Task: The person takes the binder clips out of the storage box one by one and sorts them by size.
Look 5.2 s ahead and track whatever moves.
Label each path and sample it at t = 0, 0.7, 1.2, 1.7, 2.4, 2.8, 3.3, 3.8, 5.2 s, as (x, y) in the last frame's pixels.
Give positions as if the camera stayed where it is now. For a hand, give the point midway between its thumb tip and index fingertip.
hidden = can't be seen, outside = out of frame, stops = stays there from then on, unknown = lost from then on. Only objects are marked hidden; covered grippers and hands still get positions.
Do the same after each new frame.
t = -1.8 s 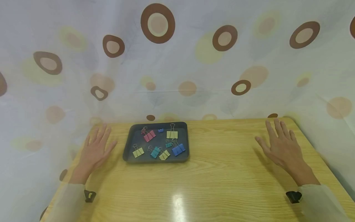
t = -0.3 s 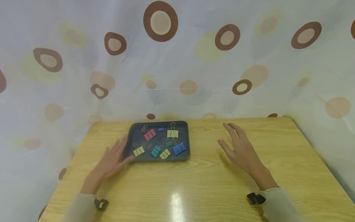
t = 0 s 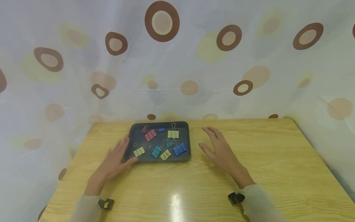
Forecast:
large blue binder clip: (180, 149) (180, 149) (179, 149) (178, 151) (177, 148) (181, 144) (188, 138) (198, 132) (207, 134)
right hand: (204, 135) (183, 142) (181, 146) (181, 150) (181, 146) (185, 142) (192, 135) (203, 129) (212, 131)

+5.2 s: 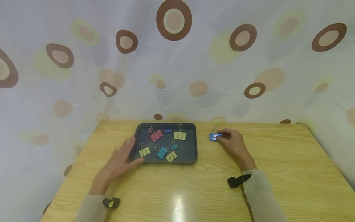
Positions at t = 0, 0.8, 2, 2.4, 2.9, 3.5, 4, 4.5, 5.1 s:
large yellow binder clip: (180, 136) (180, 136) (180, 136) (179, 136) (180, 135) (191, 132) (204, 133) (220, 130) (232, 134)
right hand: (220, 134) (202, 133) (186, 133) (184, 135) (185, 135) (196, 132) (210, 132) (226, 128) (238, 131)

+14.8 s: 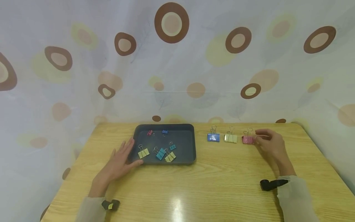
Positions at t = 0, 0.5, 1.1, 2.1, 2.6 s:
right hand: (255, 133) (246, 128) (222, 136) (181, 148) (174, 152)

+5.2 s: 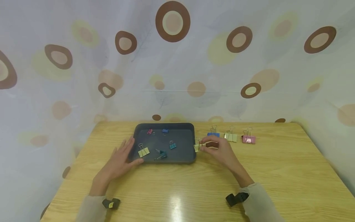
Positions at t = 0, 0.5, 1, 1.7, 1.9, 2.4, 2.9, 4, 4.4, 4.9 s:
medium yellow binder clip: (199, 147) (211, 147) (214, 151) stops
right hand: (203, 145) (215, 145) (217, 148) (221, 143) (219, 139) (207, 143) (192, 146) (167, 150) (165, 153) (168, 150)

